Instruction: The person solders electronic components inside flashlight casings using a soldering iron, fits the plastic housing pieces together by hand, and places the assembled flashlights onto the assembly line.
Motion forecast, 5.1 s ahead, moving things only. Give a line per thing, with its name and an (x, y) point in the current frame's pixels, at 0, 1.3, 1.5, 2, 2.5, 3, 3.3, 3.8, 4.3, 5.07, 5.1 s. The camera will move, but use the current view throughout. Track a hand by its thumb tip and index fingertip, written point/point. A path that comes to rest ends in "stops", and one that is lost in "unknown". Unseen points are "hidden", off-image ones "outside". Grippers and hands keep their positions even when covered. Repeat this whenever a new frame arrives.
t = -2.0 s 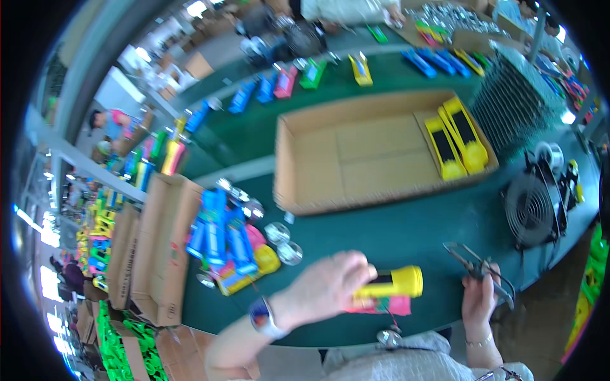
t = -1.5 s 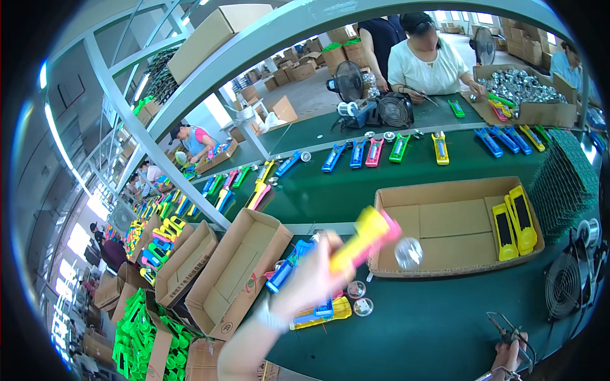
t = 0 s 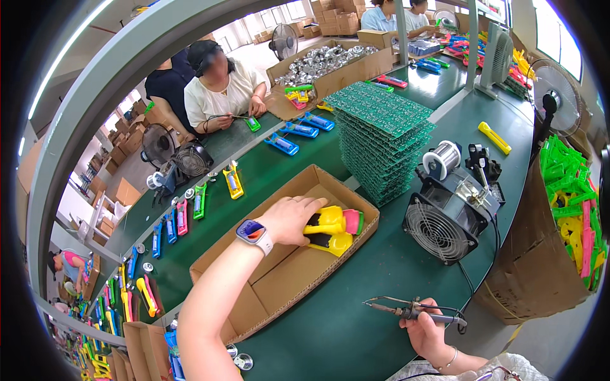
soldering iron: (412, 311) (425, 292) (422, 293) (439, 282) (435, 279) (423, 281) (431, 285) (410, 306) (413, 299) (422, 293) (423, 294)
yellow flashlight cover with black panel: (320, 221) (317, 352) (306, 341) (296, 349) (296, 349) (296, 349) (296, 349) (317, 347) (313, 336) (333, 348) (328, 350)
yellow flashlight cover with black panel: hidden (328, 357) (318, 345) (314, 353) (314, 353) (314, 353) (314, 353) (315, 335) (313, 324) stops
yellow flashlight cover with black panel: (327, 242) (301, 322) (291, 306) stops
pink flashlight cover with black panel: (349, 221) (325, 333) (309, 319) (298, 320) stops
green flashlight cover with black panel: (360, 224) (340, 324) (324, 320) (311, 328) stops
blue flashlight body with circuit board: (172, 225) (172, 225) (172, 225) (172, 225) (158, 247) (303, 361) (327, 371) stops
left hand: (312, 238)/(328, 203) (316, 365)/(311, 331) (328, 353)/(312, 317) (182, 250)/(178, 243) (165, 260)/(156, 257) outside outside/(301, 374) (299, 353)/(290, 340) (305, 346)/(299, 341) (321, 369)/(319, 360) (319, 374)/(317, 365)
right hand: (424, 314)/(421, 308) (437, 296)/(434, 288) (434, 295)/(431, 288) (453, 282)/(448, 274) (448, 279)/(433, 276) (436, 284)/(431, 283) (443, 288)/(439, 283) (415, 310)/(414, 305) (424, 302)/(425, 296) (432, 297)/(430, 292) (436, 298)/(433, 293)

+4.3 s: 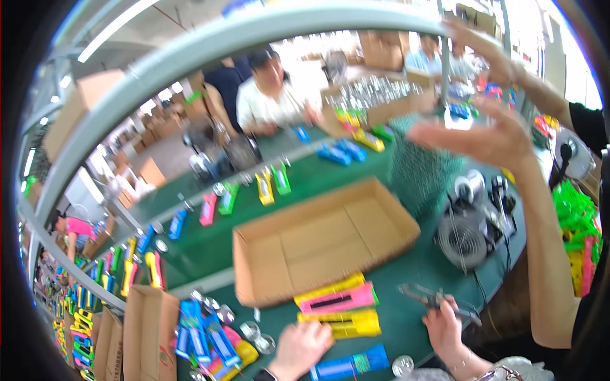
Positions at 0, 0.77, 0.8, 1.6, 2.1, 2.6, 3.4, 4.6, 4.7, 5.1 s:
soldering iron: (436, 302) (444, 297) (445, 297) (430, 320) (419, 330) (413, 335) (432, 321) (399, 340) (398, 339) (381, 348)
yellow flashlight cover with black panel: (341, 328) (364, 337) (362, 336) (356, 342) stops
left hand: (327, 340)/(324, 334) (345, 360)/(345, 351) (344, 364)/(345, 354) (360, 355)/(358, 353) (359, 354)/(358, 353) (360, 354)/(359, 353) (361, 355)/(358, 354) (327, 358)/(327, 356) (328, 361)/(327, 358) (324, 363)/(325, 362)
right hand: (445, 304)/(446, 300) (452, 300)/(451, 297) (456, 300)/(454, 297) (445, 311)/(437, 310) (425, 329)/(424, 324) (419, 338)/(421, 329) (445, 312)/(440, 314) (403, 341)/(405, 334) (402, 341)/(404, 334) (387, 351)/(391, 342)

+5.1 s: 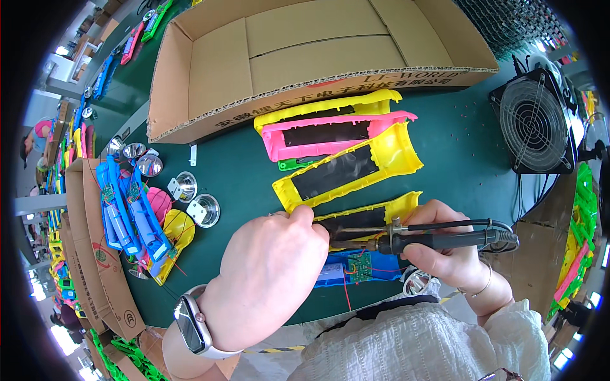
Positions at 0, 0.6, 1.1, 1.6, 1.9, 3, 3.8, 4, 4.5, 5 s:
soldering iron: (396, 243) (382, 248) (447, 229) (455, 235) (453, 258) (418, 279) (459, 244) (456, 239) (463, 243) (439, 261)
blue flashlight body with circuit board: (347, 268) (347, 268) (347, 268) (347, 268) (347, 268) (347, 268) (347, 268) (347, 268) (347, 268) (334, 264)
left hand: (298, 253)/(300, 252) (295, 252)/(296, 252) (293, 251)/(294, 250) (290, 254)/(290, 252) (329, 304)/(341, 299) (337, 285)/(339, 284) (338, 280)/(338, 281) (341, 271)/(334, 267) (310, 306)/(315, 305) (335, 284)/(346, 285)
right hand: (406, 255)/(412, 236) (390, 263)/(398, 241) (471, 236)/(461, 220) (479, 245)/(467, 225) (478, 266)/(465, 247) (432, 287)/(435, 274) (483, 249)/(470, 238) (481, 244)/(469, 234) (484, 247)/(473, 235) (461, 263)/(454, 246)

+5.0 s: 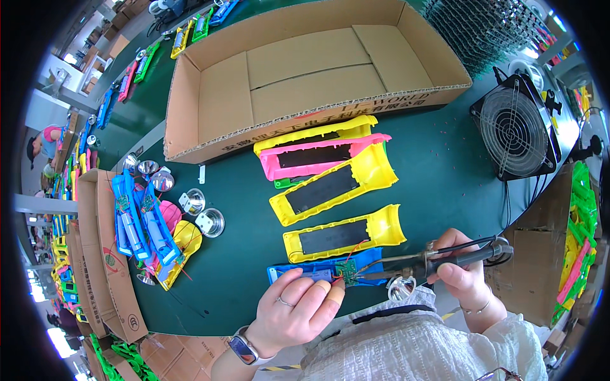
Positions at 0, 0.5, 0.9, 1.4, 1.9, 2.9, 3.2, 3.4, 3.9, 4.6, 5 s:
soldering iron: (426, 268) (414, 273) (414, 275) (457, 221) (462, 211) (468, 213) (472, 228) (472, 222) (467, 208) stops
yellow flashlight cover with black panel: (343, 235) (343, 235) (343, 235) (343, 235) (344, 257) (199, 98) stops
pink flashlight cover with black panel: (323, 156) (323, 156) (323, 156) (323, 156) (323, 156) (323, 156) (323, 156) (323, 156) (323, 156) (349, 234) (347, 236)
blue flashlight body with circuit board: (327, 272) (328, 272) (328, 274) (328, 269) (353, 280) (216, 94) stops
yellow flashlight body with circuit board: (181, 40) (181, 40) (181, 40) (181, 40) (181, 40) (181, 40) (181, 40) (152, 46) (340, 273) (326, 283) (326, 283)
left hand: (329, 292)/(338, 291) (328, 292)/(338, 290) (331, 292)/(337, 294) (330, 283)/(336, 278) (318, 277)/(321, 258) (194, 57)/(184, 73) (173, 70)/(157, 64) (153, 66)/(144, 68) (296, 295)/(292, 270) (314, 239)/(317, 229) (365, 266)/(365, 260)
right hand: (447, 267)/(441, 253) (427, 278)/(428, 264) (427, 279)/(429, 265) (477, 227)/(465, 218) (478, 215)/(472, 211) (483, 217)/(477, 202) (486, 240)/(475, 220) (485, 229)/(480, 213) (482, 218)/(477, 208) (488, 216)/(481, 207) (487, 218)/(480, 210)

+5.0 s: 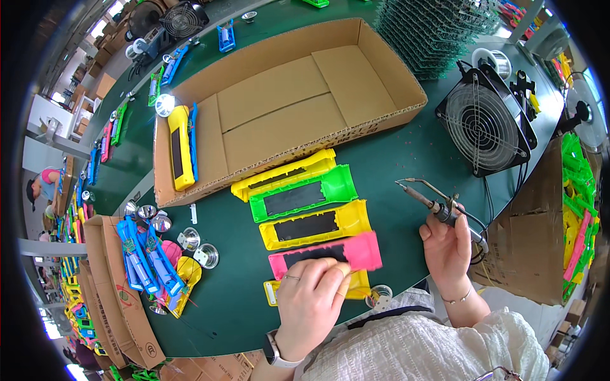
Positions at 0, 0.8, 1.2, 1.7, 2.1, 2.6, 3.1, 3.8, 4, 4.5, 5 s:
soldering iron: (444, 212) (423, 251) (429, 251) (384, 281) (373, 269) (360, 278) (361, 275) (404, 248) (410, 240) (399, 236) (406, 253)
pink flashlight cover with black panel: (324, 255) (330, 268) (330, 268) (330, 268) (331, 260) stops
left hand: (346, 280)/(344, 275) (327, 297)/(325, 290) (344, 304)/(341, 300) (279, 275)/(281, 271) (289, 276)/(290, 274) (289, 275)/(289, 272) (287, 276)/(288, 273) (284, 275)/(286, 272) (287, 280)/(289, 275) (335, 298)/(335, 288) (317, 274)/(315, 271)
right hand: (463, 220)/(455, 212) (447, 252)/(434, 243) (450, 254)/(439, 244) (409, 284)/(403, 271) (387, 274)/(389, 260) (370, 285)/(378, 270) (372, 283)/(380, 268) (422, 252)/(418, 238) (427, 245)/(422, 234) (422, 235)/(413, 227) (425, 252)/(418, 241)

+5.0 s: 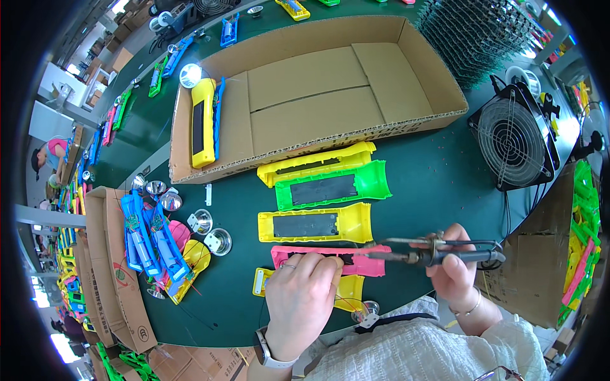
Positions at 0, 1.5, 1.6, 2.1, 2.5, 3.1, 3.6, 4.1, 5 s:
soldering iron: (429, 257) (443, 225) (432, 244) (403, 245) (413, 250) (413, 267) (408, 266) (403, 265) (434, 249)
left hand: (334, 271)/(333, 268) (333, 270)/(330, 273) (334, 270)/(331, 273) (310, 314)/(300, 301) (334, 275)/(331, 275) (327, 262)/(323, 265) stops
right hand: (449, 258)/(440, 247) (471, 233)/(455, 217) (453, 249)/(443, 236) (422, 251)/(415, 239) (430, 256)/(423, 244) (427, 272)/(430, 259) unknown

